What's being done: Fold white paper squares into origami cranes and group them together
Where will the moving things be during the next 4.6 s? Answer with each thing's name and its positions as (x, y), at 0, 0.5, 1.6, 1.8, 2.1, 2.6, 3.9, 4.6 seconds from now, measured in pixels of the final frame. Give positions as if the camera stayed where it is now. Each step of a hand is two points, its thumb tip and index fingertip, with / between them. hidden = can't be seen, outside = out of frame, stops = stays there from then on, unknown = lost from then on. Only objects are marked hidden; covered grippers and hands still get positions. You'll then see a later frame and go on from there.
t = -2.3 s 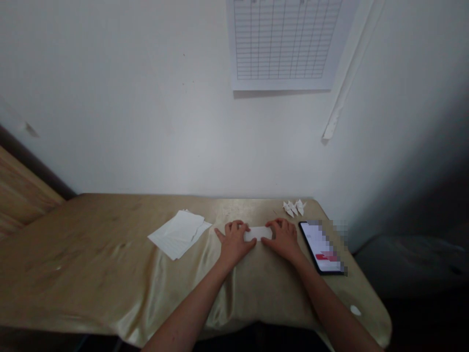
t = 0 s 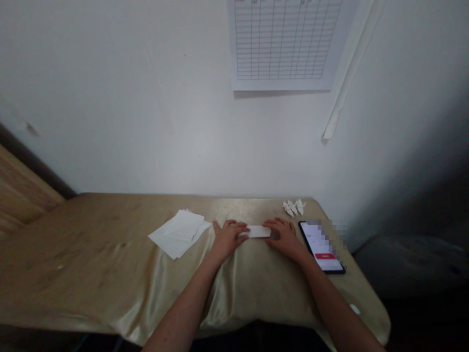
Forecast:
left hand: (247, 237)/(251, 231) (250, 239)/(251, 234) (251, 243)/(251, 234) (252, 241)/(252, 234) (254, 241)/(252, 234) (253, 241)/(251, 233) (257, 243)/(256, 231) (257, 243)/(257, 232)
right hand: (269, 241)/(263, 226) (265, 239)/(263, 237) (264, 231)/(263, 234) (264, 232)/(264, 234) (264, 232)/(264, 233) (264, 231)/(264, 234) (261, 235)/(267, 227) (271, 229)/(268, 227)

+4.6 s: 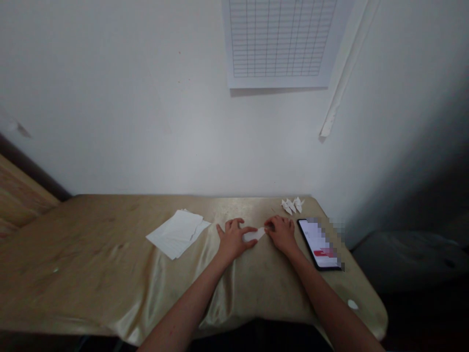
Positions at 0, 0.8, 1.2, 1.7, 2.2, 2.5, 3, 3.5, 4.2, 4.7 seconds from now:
left hand: (256, 242)/(256, 231) (251, 238)/(255, 231) (251, 239)/(254, 231) (252, 240)/(254, 230) (252, 240)/(254, 230) (252, 239)/(254, 230) (252, 240)/(254, 231) (252, 240)/(255, 231) (254, 241)/(255, 231) (252, 230)/(253, 226)
right hand: (269, 227)/(267, 226) (269, 226)/(268, 226) (265, 231)/(268, 226) (257, 241)/(267, 225) (258, 239)/(264, 226) (263, 234)/(265, 227) (267, 229)/(265, 227) (268, 227)/(264, 226) (270, 230)/(265, 227) (266, 228)/(264, 228)

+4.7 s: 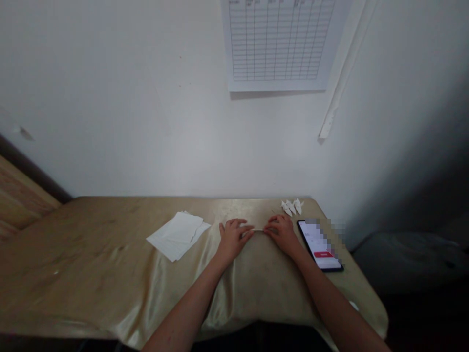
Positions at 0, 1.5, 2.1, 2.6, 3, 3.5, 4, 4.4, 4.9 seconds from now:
left hand: (253, 232)/(254, 228) (247, 236)/(248, 228) (252, 239)/(251, 229) (252, 239)/(253, 233) (253, 238)/(253, 236) (254, 243)/(254, 237) (252, 240)/(252, 235) (255, 241)/(252, 235) (255, 243)/(252, 234)
right hand: (266, 229)/(265, 230) (257, 241)/(253, 236) (259, 238)/(255, 231) (261, 233)/(258, 236) (264, 231)/(261, 232) (261, 229)/(260, 231) stops

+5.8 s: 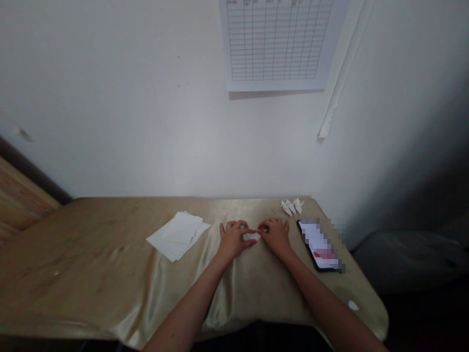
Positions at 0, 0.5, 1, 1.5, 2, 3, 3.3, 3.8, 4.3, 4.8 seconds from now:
right hand: (259, 229)/(259, 229) (258, 237)/(260, 229) (263, 233)/(261, 228) (271, 229)/(265, 226) (269, 230)/(265, 226) (256, 241)/(263, 227) (258, 239)/(262, 227) (267, 234)/(262, 228) (273, 230)/(263, 227) (269, 232)/(264, 228)

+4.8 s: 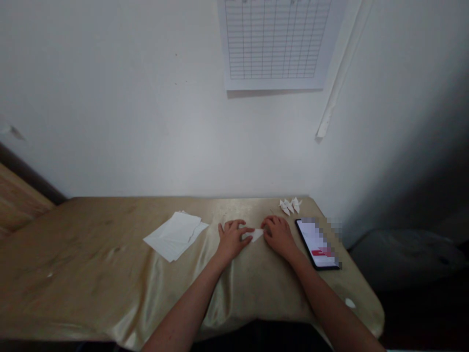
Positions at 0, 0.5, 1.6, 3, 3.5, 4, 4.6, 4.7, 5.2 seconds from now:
left hand: (250, 238)/(254, 231) (251, 239)/(254, 230) (249, 237)/(250, 227) (252, 235)/(248, 224) (253, 235)/(250, 223) (252, 235)/(252, 223) (246, 238)/(251, 226) (246, 239)/(251, 227) (246, 240)/(251, 232)
right hand: (267, 232)/(262, 228) (257, 240)/(259, 229) (259, 234)/(255, 230) (258, 233)/(252, 232) (258, 231)/(258, 227) (260, 232)/(256, 226) (264, 235)/(252, 230) (264, 235)/(253, 232) (263, 238)/(253, 238)

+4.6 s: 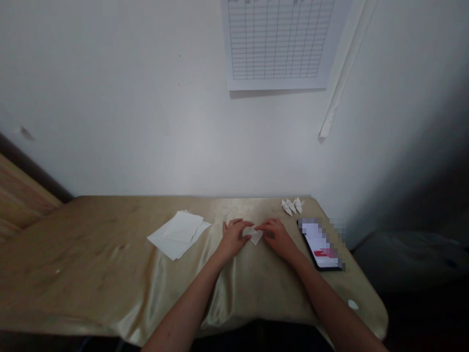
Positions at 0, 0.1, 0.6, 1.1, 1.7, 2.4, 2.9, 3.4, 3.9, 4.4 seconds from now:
left hand: (248, 238)/(254, 226) (248, 238)/(253, 227) (248, 240)/(253, 232) (251, 240)/(255, 230) (252, 240)/(255, 228) (252, 240)/(254, 227) (252, 240)/(253, 228) (252, 241)/(252, 231) (249, 242)/(247, 240) (249, 235)/(244, 237)

